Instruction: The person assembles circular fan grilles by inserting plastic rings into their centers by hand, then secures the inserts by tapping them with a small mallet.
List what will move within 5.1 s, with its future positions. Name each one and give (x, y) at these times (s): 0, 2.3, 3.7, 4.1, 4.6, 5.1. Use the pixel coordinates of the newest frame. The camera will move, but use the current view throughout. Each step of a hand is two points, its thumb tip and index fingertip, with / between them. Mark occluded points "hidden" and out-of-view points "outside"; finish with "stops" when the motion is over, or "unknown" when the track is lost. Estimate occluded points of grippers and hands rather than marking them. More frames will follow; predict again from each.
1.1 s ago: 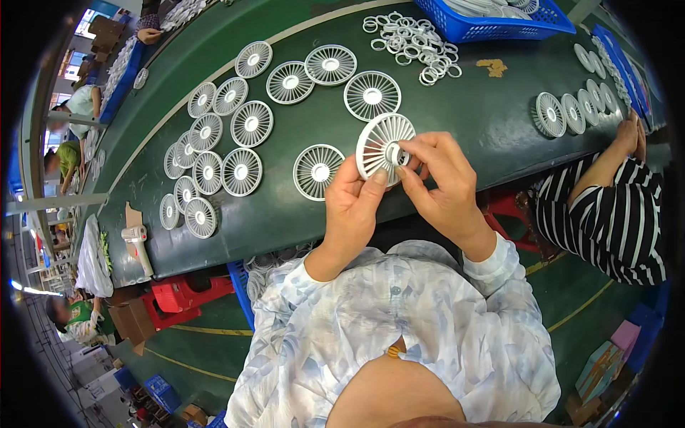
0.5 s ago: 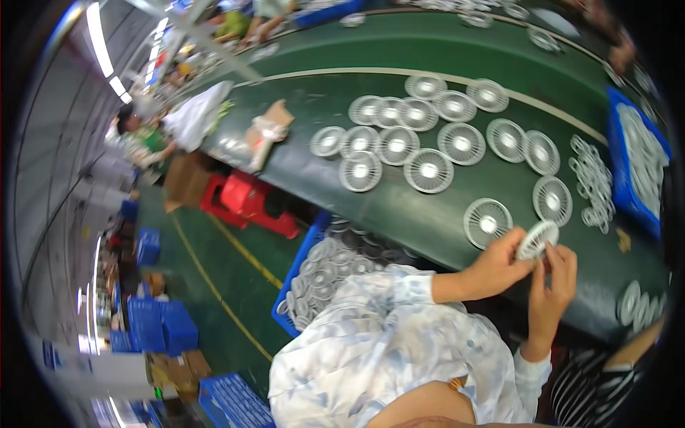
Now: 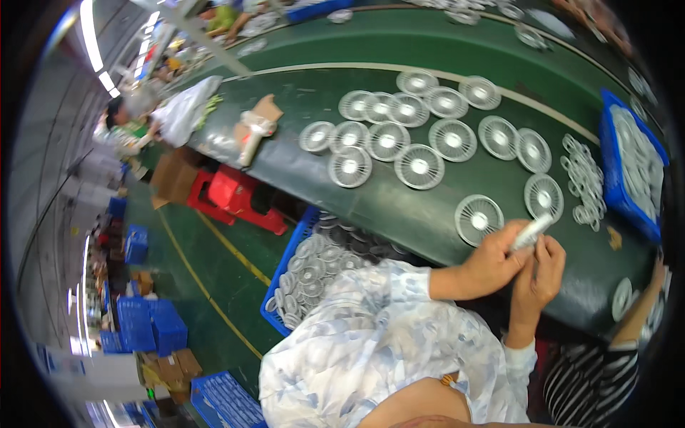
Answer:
white round fan grille: (531, 233) (540, 253) stops
white round fan grille: (478, 220) (502, 239) (503, 232) (494, 231) (487, 195) (498, 200)
small white plastic ring: hidden (574, 256) (512, 239) (502, 238) hidden hidden
small white plastic ring: hidden hidden hidden hidden (579, 212) (591, 231)
left hand: (527, 250)/(534, 226) (497, 232)/(506, 226) (499, 248)/(506, 231) (496, 238)/(492, 231) (481, 213)/(494, 194) (330, 245)/(333, 240)
right hand: (531, 251)/(538, 234) (572, 266)/(580, 250) (507, 250)/(518, 232) (498, 249)/(510, 234) (569, 214)/(577, 212) (612, 224)/(607, 222)

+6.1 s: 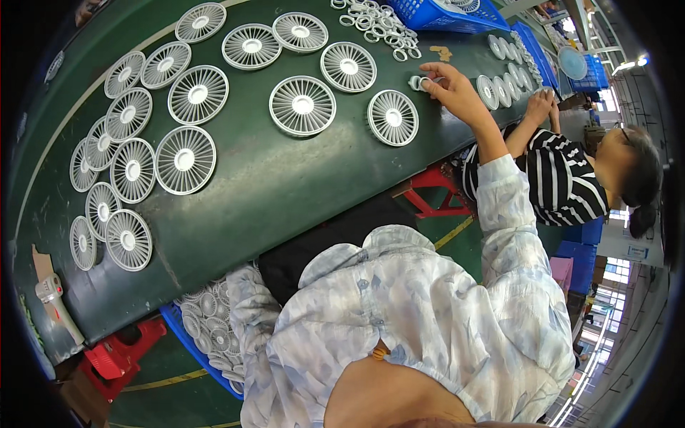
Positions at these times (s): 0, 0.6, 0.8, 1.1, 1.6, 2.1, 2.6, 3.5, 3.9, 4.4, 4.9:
white round fan grille: (302, 106) (302, 106) (302, 106) (284, 102) (274, 45) stops
white round fan grille: hidden hidden hidden (225, 323) (271, 178) (284, 137) (288, 135) (308, 139) (310, 150) (314, 184) (192, 240)
white round fan grille: hidden hidden hidden (221, 307) (284, 137) (304, 97) stops
white round fan grille: hidden hidden hidden (219, 295) (275, 119) (281, 94) stops
white round fan grille: hidden hidden hidden (248, 322) (296, 202) (280, 163) stops
white round fan grille: (300, 32) (300, 32) (300, 32) (300, 32) (295, 2) stops
small white plastic ring: (425, 83) (420, 88) (419, 88) (419, 87) (417, 87) (415, 86) (379, 103) (319, 136) (320, 152) hidden hidden
left hand: (233, 206)/(225, 208) (229, 245)/(221, 243) (215, 277)/(215, 272) (224, 328)/(213, 309) (278, 182)/(257, 158) (285, 140)/(248, 117) (295, 140)/(256, 127) (307, 165)/(296, 136) (313, 177)/(299, 162) (309, 181)/(302, 177) (202, 258)/(190, 240)
right hand: (423, 80)/(419, 70) (416, 88)/(410, 79) (403, 78)/(404, 52) (291, 140)/(250, 92) (316, 41)/(303, 2) (417, 92)/(408, 75) (385, 115)/(375, 92) (328, 148)/(323, 125) (319, 169)/(324, 141) (327, 195)/(325, 178) (331, 176)/(326, 161)

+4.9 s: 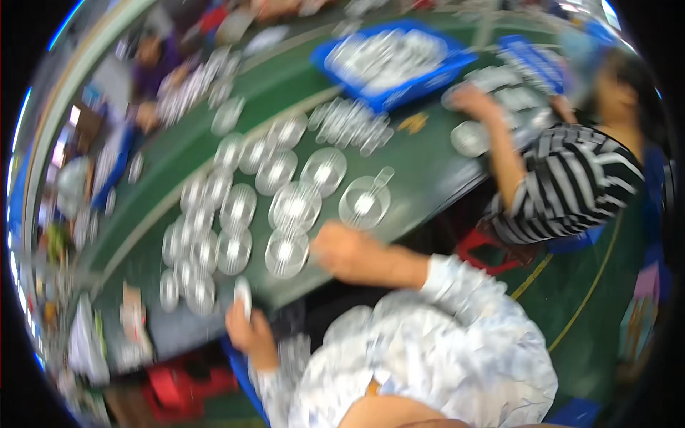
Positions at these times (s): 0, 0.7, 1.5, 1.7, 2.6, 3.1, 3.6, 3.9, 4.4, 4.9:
white round fan grille: (243, 299) (240, 277) (217, 279) stops
white round fan grille: (296, 207) (296, 207) (296, 207) (296, 207) (300, 213) (305, 222) (314, 224) (312, 234) (308, 233) (306, 236)
small white plastic ring: (384, 174) (384, 174) (384, 174) (384, 174) (387, 182) (384, 187) (376, 176) (317, 233) (317, 233) (312, 236)
left hand: (250, 312)/(241, 298) (265, 284)/(241, 264) (236, 278)/(212, 267) (230, 278)/(208, 269) (308, 229)/(283, 203) (303, 231)/(288, 218) (302, 232)/(308, 217) (310, 242)/(315, 228) (317, 247)/(313, 233) (310, 249)/(308, 239)
right hand: (321, 258)/(313, 248) (257, 247)/(232, 204) (294, 168)/(287, 150) (404, 159)/(398, 150) (388, 191)/(384, 182) (384, 199)/(381, 187) (382, 186)/(378, 172) (330, 241)/(318, 224) (327, 241)/(316, 227) (322, 244)/(313, 229)

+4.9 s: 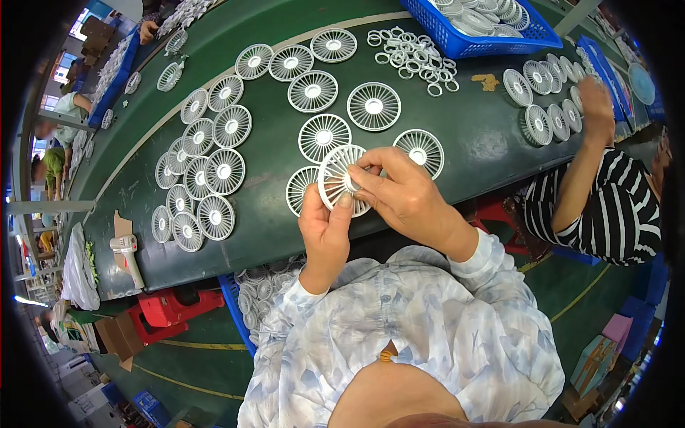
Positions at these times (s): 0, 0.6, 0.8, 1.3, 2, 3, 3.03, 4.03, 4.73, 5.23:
white round fan grille: (346, 180) (336, 184) (347, 190) (330, 162) (346, 159) (339, 179) (332, 180) (316, 192) (315, 192) (308, 183)
small white plastic ring: (352, 181) (353, 190) (353, 193) hidden hidden hidden hidden (325, 192) (323, 194) (314, 186)
left hand: (345, 195)/(343, 180) (337, 190)/(331, 182) (353, 193)/(346, 190) (336, 170)/(324, 169) (353, 163)/(336, 171) (343, 184)/(331, 186) (338, 184)/(325, 186) (303, 202)/(310, 188) (312, 208)/(311, 190) (309, 206)/(305, 188)
right hand: (361, 191)/(355, 172) (353, 196)/(348, 177) (363, 199)/(357, 183) (348, 181)/(343, 161) (359, 179)/(359, 159) (354, 193)/(353, 172) (350, 194)/(347, 174) (335, 202)/(329, 181) (336, 200)/(328, 184) (332, 194)/(321, 175)

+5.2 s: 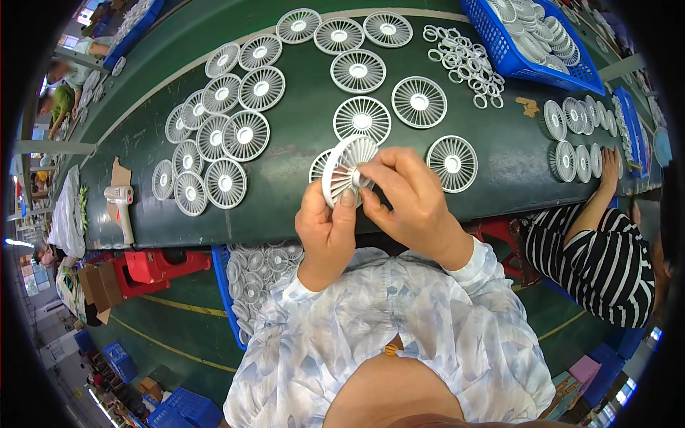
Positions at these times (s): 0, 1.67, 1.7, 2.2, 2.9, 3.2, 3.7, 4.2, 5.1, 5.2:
white round fan grille: (349, 171) (361, 173) (361, 174) (329, 122) (307, 103) stops
white round fan grille: (362, 122) (362, 122) (362, 122) (362, 122) (362, 122) (377, 120) (392, 137) (409, 162) stops
small white plastic ring: hidden hidden hidden hidden (482, 131) (493, 136) (490, 142) (421, 164) (414, 163) (413, 163)
left hand: (345, 195)/(344, 176) (354, 174)/(347, 178) (355, 175)/(347, 178) (326, 140)/(327, 117) (371, 142)/(353, 108) (382, 143)/(356, 91) (369, 135)/(369, 121) (403, 172)/(398, 154) stops
right hand: (371, 188)/(369, 166) (373, 195)/(383, 170) (372, 196)/(382, 170) (460, 135)/(468, 128) (486, 123)/(493, 128) (504, 124)/(505, 122) (493, 149)/(487, 134) (422, 176)/(427, 152) (422, 177)/(420, 154) (422, 177)/(419, 153)

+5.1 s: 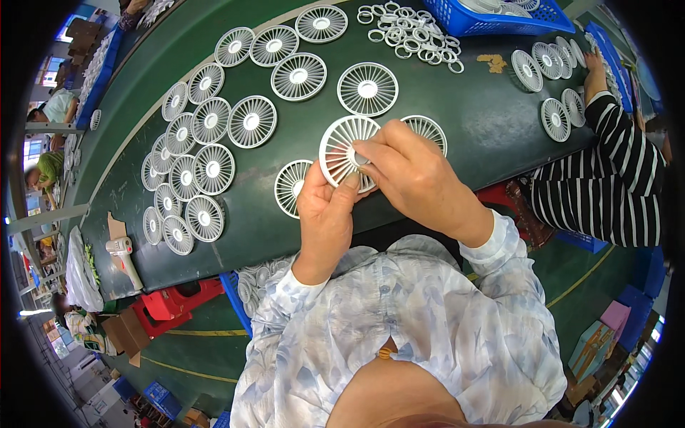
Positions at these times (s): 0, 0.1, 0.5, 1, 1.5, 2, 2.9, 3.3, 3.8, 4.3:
white round fan grille: (352, 154) (352, 154) (342, 157) (323, 141) (303, 125) stops
white round fan grille: (296, 188) (296, 188) (296, 188) (296, 188) (296, 188) (306, 190) (359, 190) (362, 181) (345, 182) (329, 177)
small white plastic ring: hidden hidden hidden hidden hidden (465, 73) (476, 106) (379, 179) (364, 178) (346, 174)
left hand: (351, 173)/(350, 147) (351, 175)/(348, 147) (340, 166)/(338, 158) (322, 151)/(317, 140) (309, 167)/(297, 136) (325, 206)/(291, 169) (330, 193)/(334, 169) (356, 182)/(365, 164) (352, 190)/(356, 168) (341, 196)/(333, 175)
right hand: (373, 168)/(361, 146) (374, 168)/(360, 146) (360, 175)/(353, 153) (396, 122)/(396, 106) (426, 65)/(431, 58) (470, 63)/(471, 66) (482, 110)/(472, 94) (386, 188)/(383, 167) (370, 187)/(364, 168) (351, 184)/(349, 165)

